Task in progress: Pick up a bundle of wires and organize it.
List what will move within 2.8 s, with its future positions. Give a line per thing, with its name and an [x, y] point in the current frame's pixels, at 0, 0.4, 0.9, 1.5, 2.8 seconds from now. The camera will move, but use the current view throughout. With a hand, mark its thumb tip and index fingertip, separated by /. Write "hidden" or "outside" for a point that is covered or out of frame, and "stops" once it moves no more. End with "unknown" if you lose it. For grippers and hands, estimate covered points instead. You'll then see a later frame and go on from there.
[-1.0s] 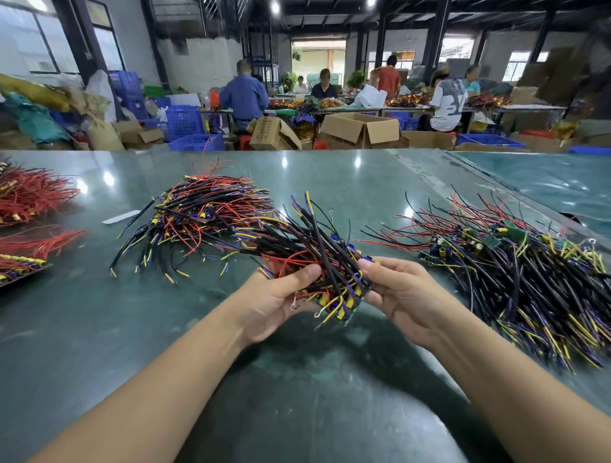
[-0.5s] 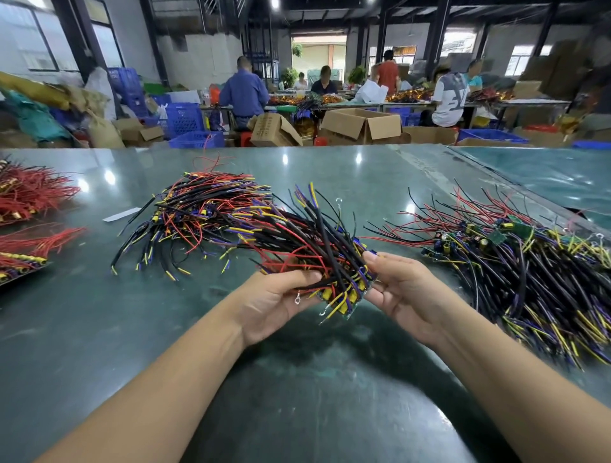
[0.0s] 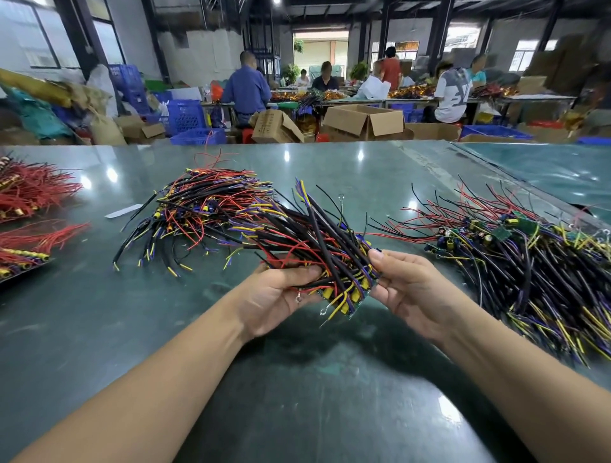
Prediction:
wire bundle on circuit boards: [320, 251] [319, 271] [323, 256] [305, 254] [175, 236]
small wired circuit board strip: hidden hidden hidden [364, 245] [347, 249]
left hand: [319, 277]/[333, 260] [318, 290]/[331, 278] [316, 274]/[327, 264] [300, 266]/[310, 265] [244, 204]/[244, 209]
right hand: [369, 257]/[349, 258] [350, 282]/[338, 287] [363, 268]/[338, 271] [371, 245]/[358, 248] [380, 245]/[380, 242]

